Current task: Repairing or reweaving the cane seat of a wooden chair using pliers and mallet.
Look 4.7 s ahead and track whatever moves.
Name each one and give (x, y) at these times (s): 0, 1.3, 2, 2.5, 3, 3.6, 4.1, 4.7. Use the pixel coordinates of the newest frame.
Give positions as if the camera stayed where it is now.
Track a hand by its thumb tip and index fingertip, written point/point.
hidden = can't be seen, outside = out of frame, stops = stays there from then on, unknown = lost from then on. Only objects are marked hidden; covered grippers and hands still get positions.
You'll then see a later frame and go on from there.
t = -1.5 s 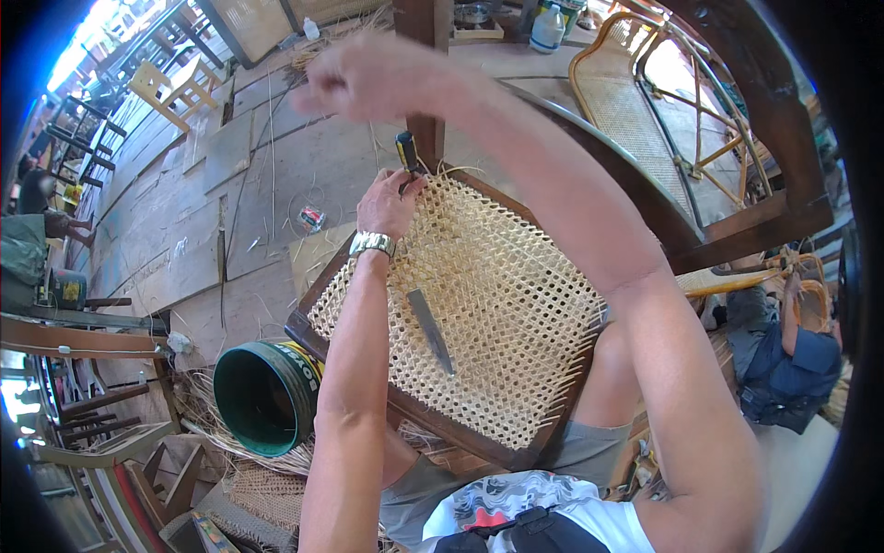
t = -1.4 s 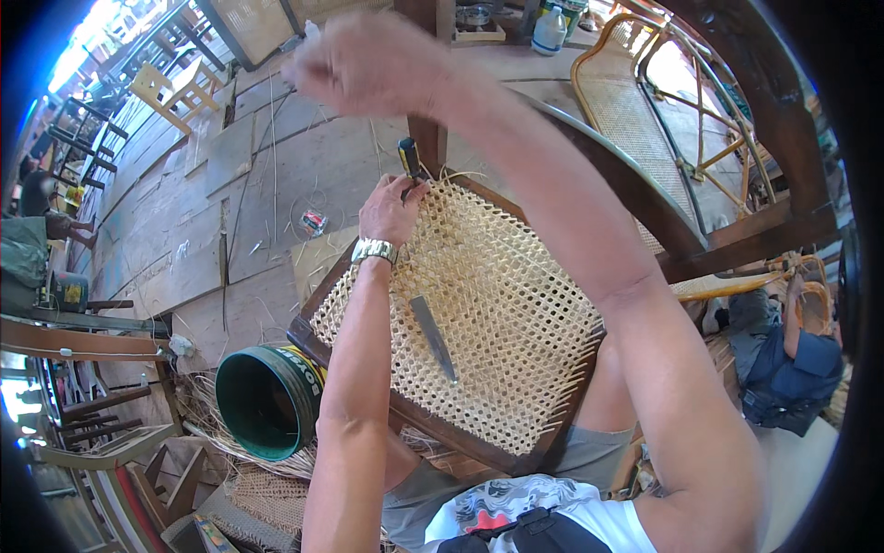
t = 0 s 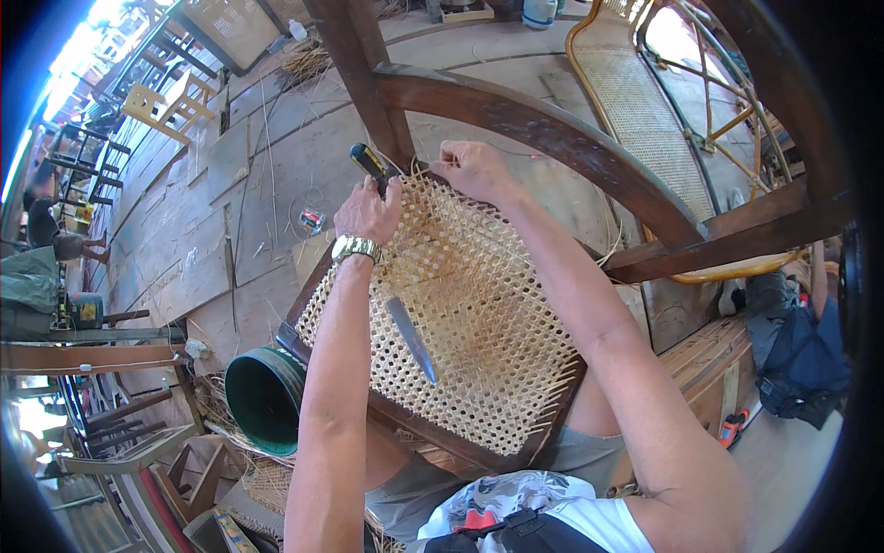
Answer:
yellow-handled pruning shears: hidden hidden hidden hidden hidden (659, 459) (648, 450) (675, 409)
flat steel knife blade: (410, 337) (410, 337) (410, 337) (410, 337) (397, 342) (369, 326) (369, 317) (393, 339)
thin cane strand: (421, 166) (418, 165) (433, 173) (440, 169) (453, 175) hidden hidden (435, 167)
left hand: (397, 186)/(379, 188) (453, 193)/(424, 174) (432, 198)/(413, 188) (352, 285)/(341, 280) (396, 320)/(372, 310) (365, 291)/(343, 283) (370, 299)/(354, 289) (487, 174)/(477, 157)
right hand: (434, 168)/(454, 169) (420, 148)/(443, 144) (448, 171)/(466, 171) (458, 169)/(474, 174) (480, 181)/(487, 181) (703, 395)/(702, 394) (627, 473)/(661, 452) (664, 427)/(673, 405)

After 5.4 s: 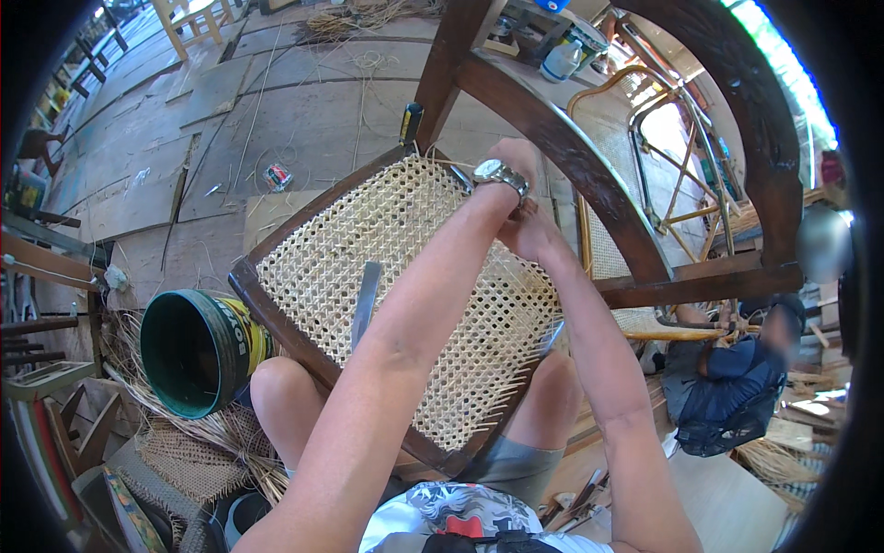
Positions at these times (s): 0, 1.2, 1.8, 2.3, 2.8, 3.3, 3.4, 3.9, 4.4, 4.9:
yellow-handled pruning shears: (477, 189) (449, 313) stops
thin cane strand: (453, 163) (445, 241) (421, 158) (419, 147) (418, 144) (414, 148) stops
left hand: (521, 160)/(518, 162) (428, 228)/(423, 229) (408, 164)/(406, 159) (415, 160)/(416, 151) (408, 160)/(410, 152) (403, 156)/(403, 152) (403, 154)/(404, 149) (410, 155)/(408, 152) (408, 154)/(405, 150) (420, 158)/(417, 154)
right hand: (483, 224)/(489, 208) (443, 247)/(468, 193) (441, 155)/(436, 148) (424, 163)/(421, 154) (425, 166)/(426, 163) (425, 173)/(412, 162) (428, 173)/(413, 162) (434, 177)/(423, 172) (435, 178)/(417, 166) (440, 176)/(419, 164)

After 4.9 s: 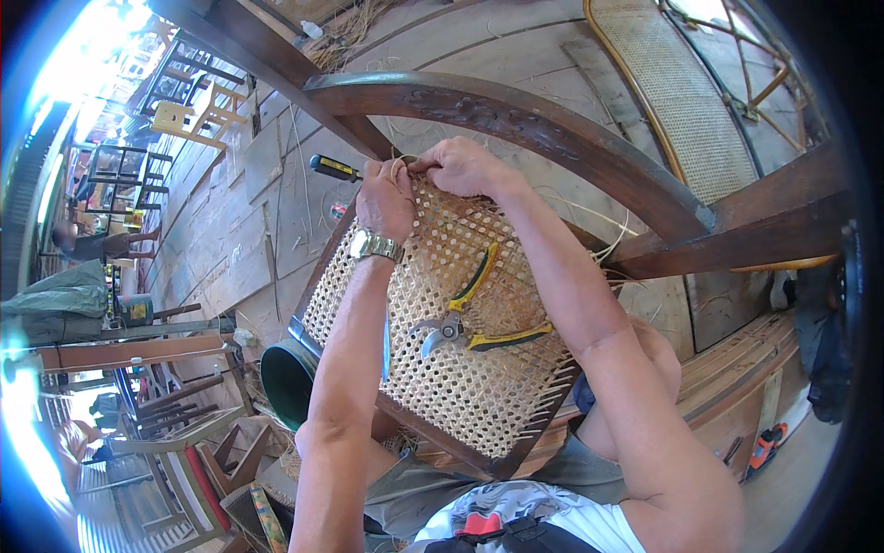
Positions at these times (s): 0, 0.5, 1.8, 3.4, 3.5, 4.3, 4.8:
thin cane strand: (401, 163) hidden hidden hidden hidden (403, 131) (413, 127)
left hand: (404, 168)/(402, 164) (403, 166)/(407, 163) (387, 169)/(386, 166) (399, 165)/(396, 167) (396, 166)/(397, 168) (391, 187)/(389, 170) (398, 188)/(402, 167)
right hand: (434, 175)/(413, 171) (436, 179)/(429, 176) (459, 124)/(468, 120) (443, 122)/(438, 132) (443, 117)/(438, 141) (412, 164)/(428, 160) (414, 169)/(436, 159)

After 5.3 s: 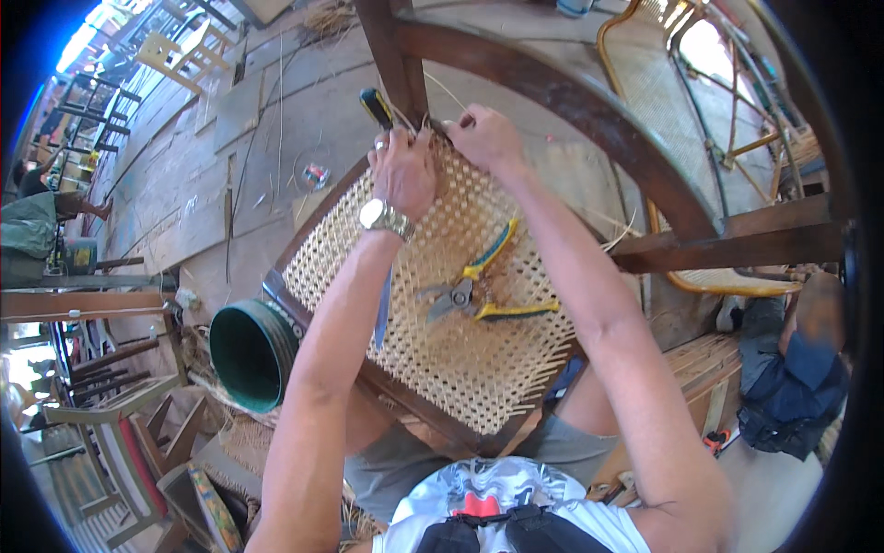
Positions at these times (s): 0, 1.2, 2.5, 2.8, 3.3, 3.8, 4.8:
black and yellow screwdriver: (377, 109) (370, 104) (466, 112) (457, 114) (392, 102) (429, 93) (569, 139)
thin cane strand: (449, 94) (391, 66) (446, 40) (402, 107) hidden hidden (507, 120)
left hand: (424, 155)/(424, 129) (434, 159)/(432, 137) (426, 154)/(417, 115) (427, 155)/(422, 119) (426, 153)/(425, 133) (432, 150)/(433, 124) (422, 132)/(417, 121)
right hand: (444, 124)/(463, 124) (361, 111)/(387, 102) (463, 110)/(485, 117) (446, 114)/(471, 114) (393, 94)/(416, 85) (415, 102)/(438, 92) (538, 138)/(550, 141)

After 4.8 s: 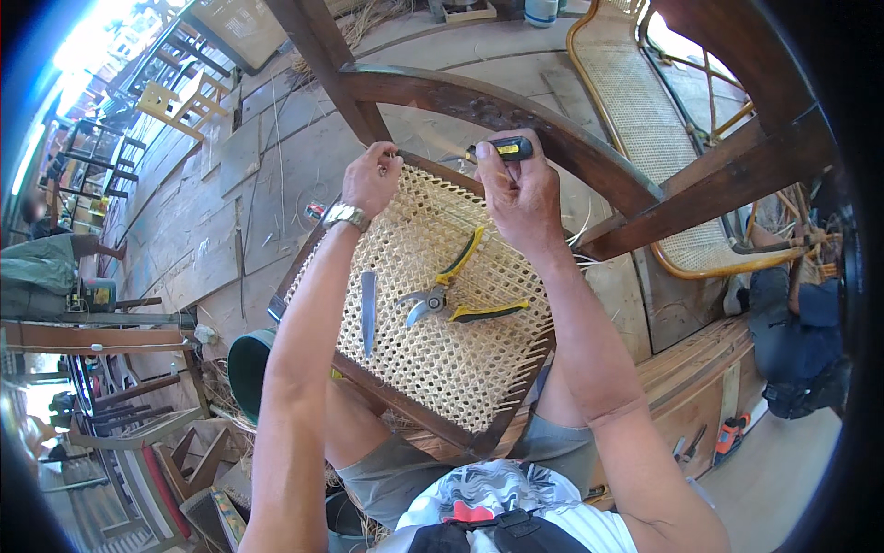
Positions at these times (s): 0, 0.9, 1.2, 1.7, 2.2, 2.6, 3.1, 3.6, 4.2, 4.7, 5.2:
black and yellow screwdriver: (497, 151) (497, 175) (471, 168) (434, 145) (369, 137) (431, 187) (444, 153) (447, 156) (450, 158) (449, 162) (464, 150)
thin cane strand: (449, 145) (442, 145) (446, 144) (380, 159) (327, 175) (516, 138) (468, 114) (439, 118) (434, 121) (438, 121) (444, 130)
left hand: (398, 165)/(393, 156) (384, 163)/(359, 159) (399, 164)/(383, 158) (404, 164)/(385, 159) (406, 164)/(397, 164) (398, 159)/(377, 156) (386, 175)/(381, 163) stops
right hand: (477, 156)/(492, 156) (476, 177)/(491, 175) (457, 168)/(468, 168) (431, 144)/(445, 154) (372, 141)/(392, 139) (447, 180)/(448, 170) (453, 143)/(457, 150) (452, 150)/(455, 153) (453, 154)/(454, 156) (449, 160)/(451, 161) (467, 145)/(467, 150)

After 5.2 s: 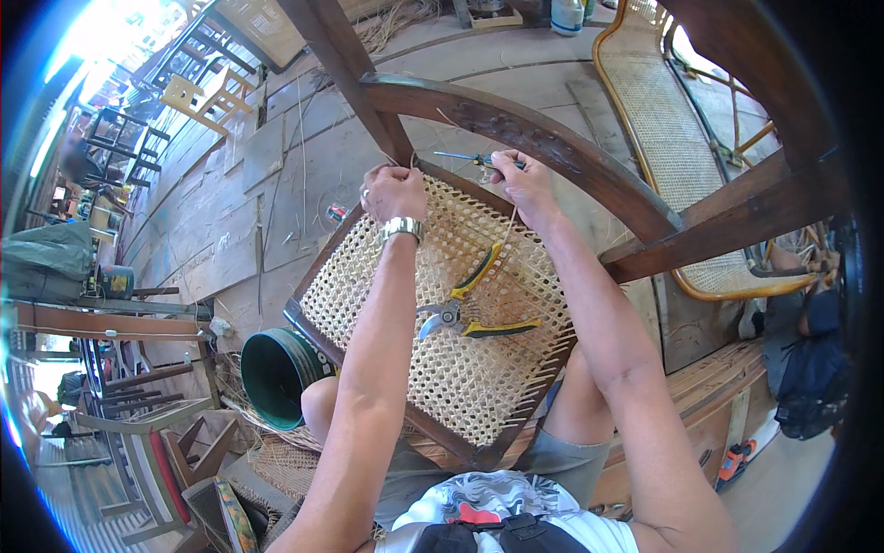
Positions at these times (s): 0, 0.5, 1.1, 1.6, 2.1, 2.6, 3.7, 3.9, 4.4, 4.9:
black and yellow screwdriver: (486, 160) (484, 169) (454, 230) stops
thin cane strand: (467, 138) (469, 128) (434, 142) (409, 153) (406, 151) (410, 127) (414, 154) (412, 154) (422, 160) (501, 396)
left hand: (413, 173)/(405, 168) (397, 183)/(386, 178) (415, 175)/(417, 169) (398, 161)/(392, 163) (399, 162)/(396, 159) (407, 165)/(402, 164) (401, 165)/(394, 166) (400, 165)/(395, 166) (406, 167)/(400, 170) (405, 155)/(400, 155)
right hand: (490, 155)/(490, 160) (493, 160)/(493, 163) (463, 230)/(467, 211) (466, 209)/(480, 197) (469, 196)/(482, 192) (457, 172)/(462, 157) (434, 160)/(440, 159) (432, 159)/(441, 158) (442, 157)/(458, 156) (518, 345)/(522, 354)

